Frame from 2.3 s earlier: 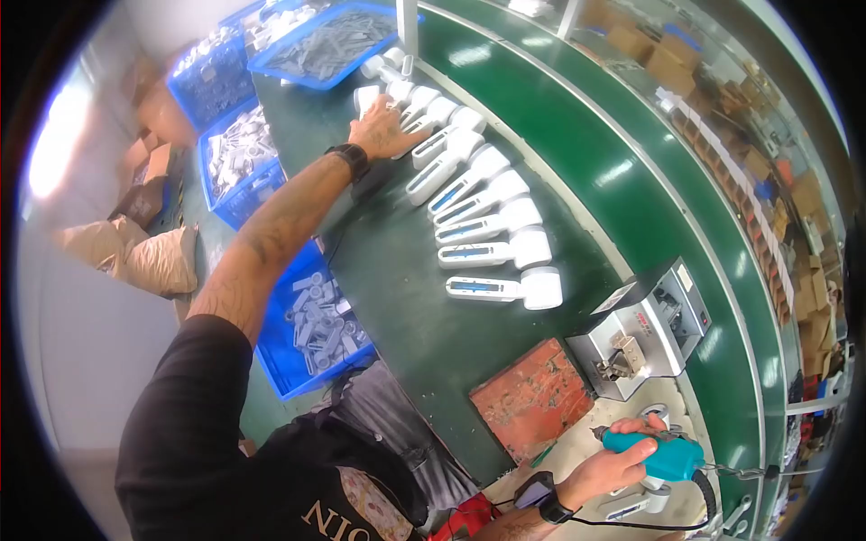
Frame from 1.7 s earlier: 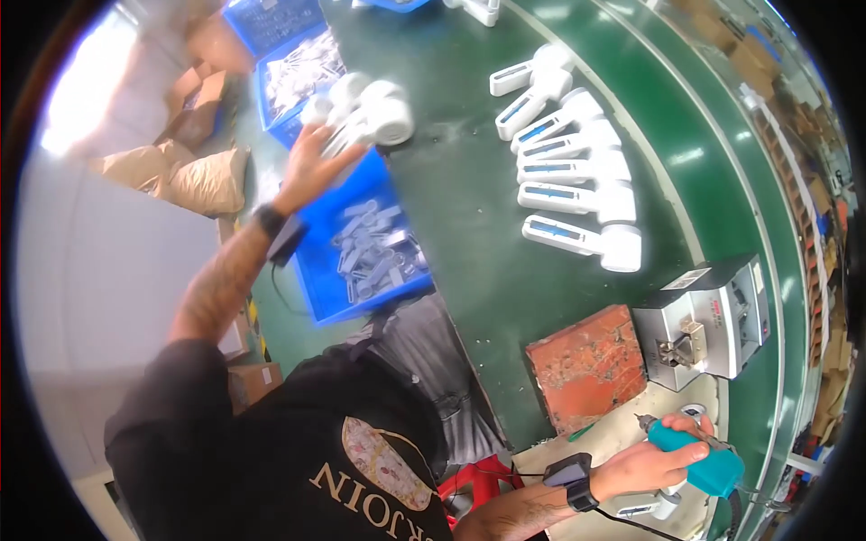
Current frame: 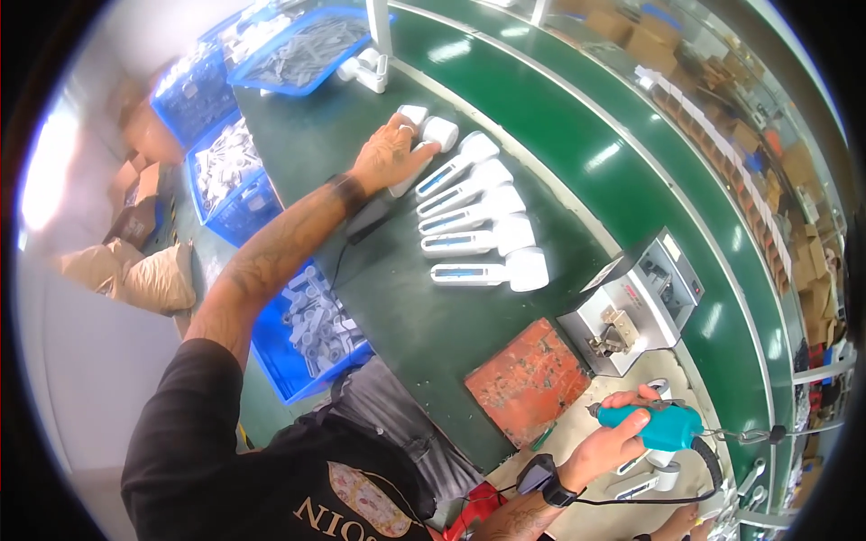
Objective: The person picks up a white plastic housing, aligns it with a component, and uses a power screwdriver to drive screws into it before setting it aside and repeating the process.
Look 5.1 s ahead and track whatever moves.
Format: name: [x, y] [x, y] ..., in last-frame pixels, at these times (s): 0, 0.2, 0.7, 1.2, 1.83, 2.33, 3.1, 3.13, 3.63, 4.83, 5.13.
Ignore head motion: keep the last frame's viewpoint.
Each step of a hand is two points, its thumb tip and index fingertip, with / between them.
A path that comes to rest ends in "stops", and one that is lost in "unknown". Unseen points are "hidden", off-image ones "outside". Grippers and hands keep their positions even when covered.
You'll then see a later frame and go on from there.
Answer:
teal power screwdriver: [652, 425] [652, 427] [652, 425] [650, 424] [655, 426] [658, 427] [659, 419] [662, 421] [613, 509] [618, 493] [646, 500]
bunch of white plastic housings: [444, 160] [452, 161] [447, 156] [291, 191] hidden hidden hidden hidden hidden hidden hidden
bunch of white plastic housings: [484, 239] [484, 239] [484, 239] [484, 239] [484, 239] [495, 239] [253, 274] [270, 282] hidden hidden hidden
white plastic fan housing: hidden hidden hidden hidden hidden hidden hidden hidden hidden [594, 422] [572, 407]
left hand: [441, 153]/[417, 140] [461, 187]/[444, 149] [454, 192]/[437, 164] [292, 234]/[282, 220] [299, 258]/[293, 238] [497, 278]/[487, 226] [258, 292]/[262, 290] [262, 298]/[266, 299] [287, 258]/[292, 250] [576, 429]/[595, 413] [561, 413]/[580, 395]
right hand: [650, 414]/[645, 390] [650, 416]/[646, 392] [649, 414]/[644, 389] [650, 410]/[643, 389] [665, 419]/[652, 397] [660, 417]/[650, 389] [674, 411]/[664, 382] [676, 412]/[666, 382] [613, 514]/[619, 467] [604, 481]/[616, 456] [655, 513]/[652, 457]

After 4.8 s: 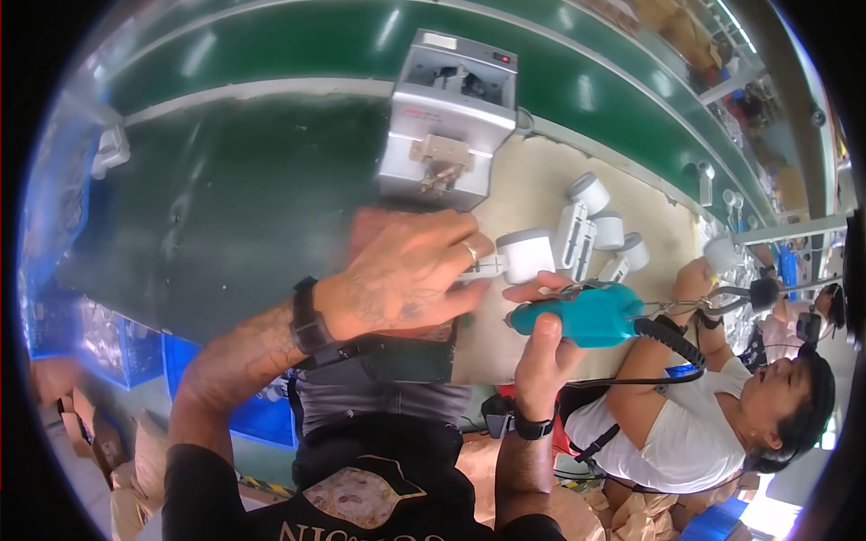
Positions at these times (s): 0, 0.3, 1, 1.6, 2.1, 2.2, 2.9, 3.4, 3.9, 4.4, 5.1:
teal power screwdriver: [579, 316] [611, 313] [513, 103] [548, 194] [548, 204] [544, 204] [519, 119] [553, 253] [542, 248] [561, 244] [601, 390]
white plastic fan housing: [487, 265] [458, 270] [442, 260] [446, 263] [448, 266] [449, 266] [444, 260] [445, 260] [445, 263] [437, 261] [243, 165]
left hand: [475, 285]/[478, 257] [447, 282]/[449, 251] [434, 273]/[438, 237] [438, 280]/[443, 236] [437, 281]/[443, 235] [436, 279]/[442, 234] [432, 281]/[442, 240] [427, 272]/[437, 236] [423, 273]/[433, 245] [422, 269]/[442, 238] [264, 184]/[261, 150]
right hand: [547, 319]/[546, 277] [634, 327]/[582, 258] [481, 81]/[463, 92] [526, 189]/[502, 164] [519, 197]/[501, 193] [515, 197]/[498, 199] [480, 97]/[467, 107] [538, 252]/[506, 212] [524, 249]/[499, 217] [513, 248]/[499, 228] [586, 415]/[556, 353]

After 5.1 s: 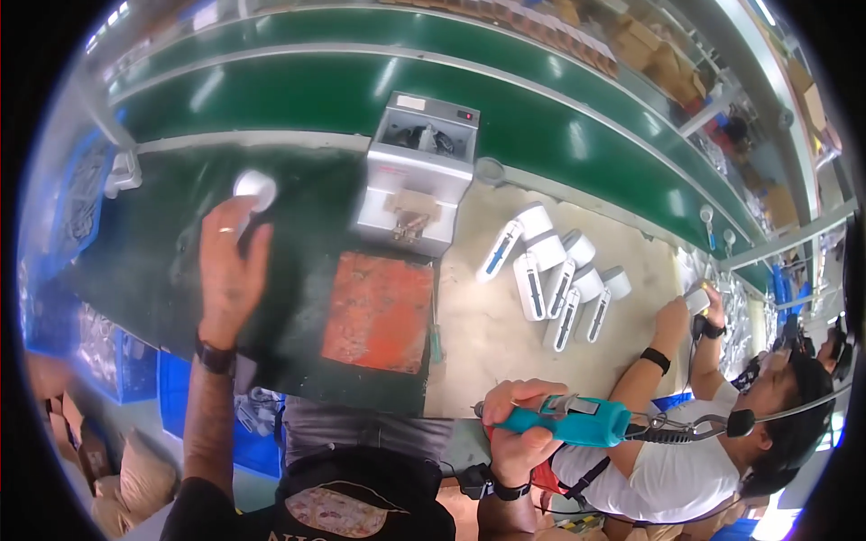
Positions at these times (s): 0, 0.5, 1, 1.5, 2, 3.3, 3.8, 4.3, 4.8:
teal power screwdriver: [562, 419] [563, 437] [547, 355] [546, 359] [497, 175] [496, 240] [496, 252] [500, 236] [467, 178]
white plastic fan housing: [246, 207] [226, 216] stops
white plastic fan housing: [510, 241] [518, 232] [496, 306] [436, 318] [418, 308] stops
left hand: [264, 227]/[263, 196] [521, 249]/[505, 228] [486, 314]/[484, 286] [427, 333]/[432, 304] [415, 323]/[419, 289] [418, 322]/[422, 285] [418, 322]/[424, 285] [416, 320]/[417, 284] [404, 318]/[425, 286]
right hand: [544, 442]/[520, 387] [534, 460]/[520, 405] [521, 354]/[518, 327] [530, 366]/[515, 319] [478, 152]/[456, 149] [476, 237]/[462, 213] [465, 248]/[463, 240] [483, 221]/[467, 215] [434, 164]/[426, 172]

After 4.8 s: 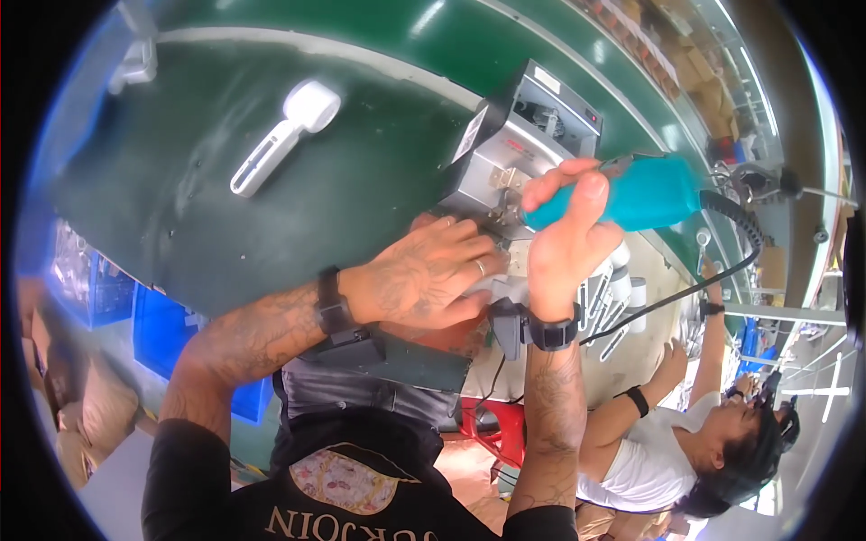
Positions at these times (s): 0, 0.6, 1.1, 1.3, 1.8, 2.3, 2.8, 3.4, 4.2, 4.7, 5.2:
teal power screwdriver: [617, 197] [615, 315] [613, 304] [618, 365] [605, 428] [591, 443] [596, 409] [634, 362] [631, 229] [626, 277] [613, 256]
white plastic fan housing: [490, 288] [488, 286] [492, 287] [482, 328] [335, 150] [322, 142] stops
white plastic fan housing: [585, 276] [585, 276] [585, 276] [585, 276] [585, 276] [588, 277] [566, 275] [499, 300] [493, 287] stops
left hand: [476, 295]/[505, 267] [484, 297]/[495, 268] [481, 293]/[498, 266] [467, 335]/[492, 319] [346, 201]/[355, 159] [585, 313]/[591, 276] [580, 283]/[565, 255] [497, 306]/[499, 284] [485, 302]/[507, 265] [489, 306]/[505, 269] [490, 302]/[498, 266]
right hand: [599, 173]/[566, 165] [614, 315]/[576, 268] [598, 306]/[568, 280] [624, 377]/[579, 325] [606, 451]/[578, 396] [577, 465]/[563, 405] [581, 425]/[567, 367] [645, 371]/[613, 318] [625, 214]/[586, 190] [617, 274]/[583, 237] [602, 247]/[570, 231]

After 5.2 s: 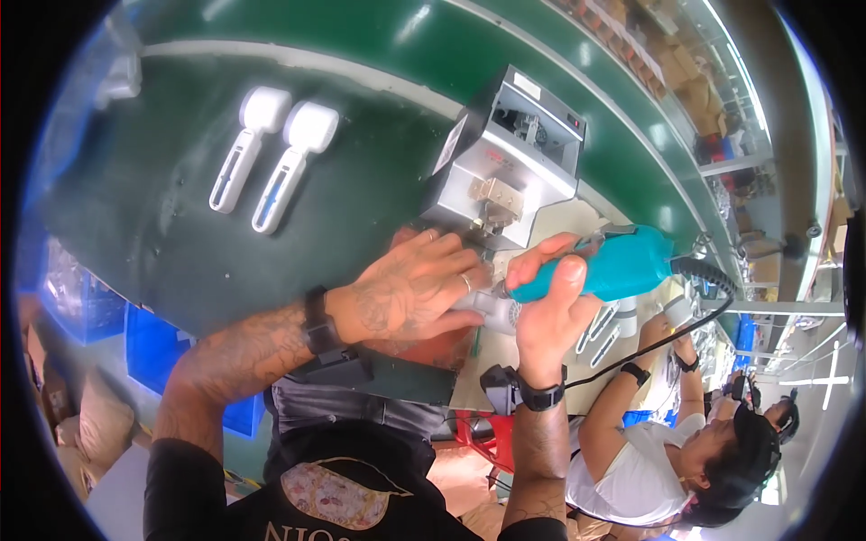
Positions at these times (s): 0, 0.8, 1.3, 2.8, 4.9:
teal power screwdriver: [595, 269] [628, 322] [598, 329] [581, 451] [617, 247]
white plastic fan housing: [476, 303] [477, 298] [473, 301] [290, 159] [290, 159]
white plastic fan housing: [605, 295] [605, 295] [605, 295] [605, 295] [474, 298]
left hand: [474, 317]/[480, 281] [470, 305]/[488, 274] [465, 311]/[479, 284] [546, 301]/[550, 262] [468, 312]/[485, 274]
right hand: [583, 262]/[552, 244] [629, 310]/[584, 260] [596, 335]/[560, 291] [562, 474]/[544, 416] [603, 229]/[567, 206]

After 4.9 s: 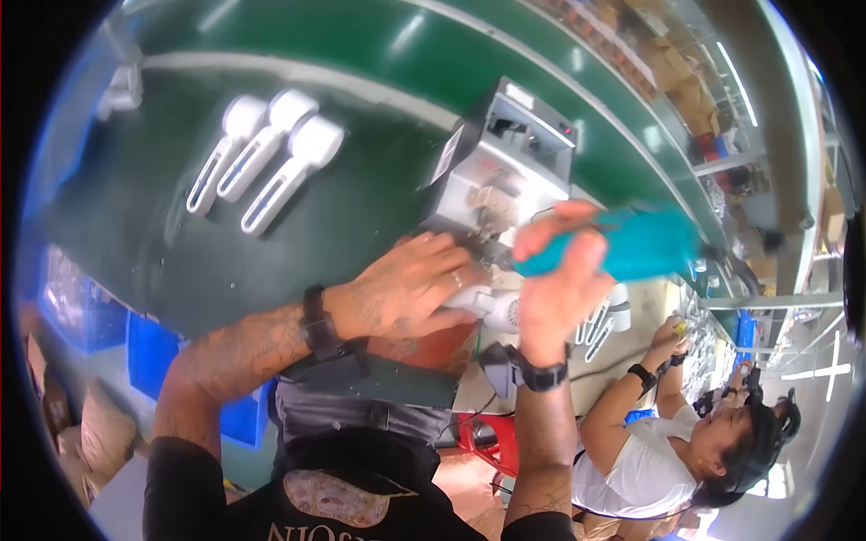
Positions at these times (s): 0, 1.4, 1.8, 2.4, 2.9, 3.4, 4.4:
teal power screwdriver: [609, 246] [596, 211] [618, 318] [596, 321] [603, 443] [586, 435] [593, 418]
white plastic fan housing: [474, 300] [474, 302] [482, 301] [478, 299] [444, 333] [314, 191] [286, 173]
left hand: [468, 315]/[483, 277] [458, 311]/[488, 282] [466, 308]/[487, 280] [463, 311]/[482, 284] [419, 346]/[438, 318] [350, 179]/[331, 118] [568, 313]/[559, 296]
right hand: [594, 230]/[560, 209] [575, 194]/[544, 183] [622, 324]/[579, 269] [586, 323]/[550, 292] [625, 468]/[592, 413] [589, 459]/[561, 405] [579, 429]/[564, 381]

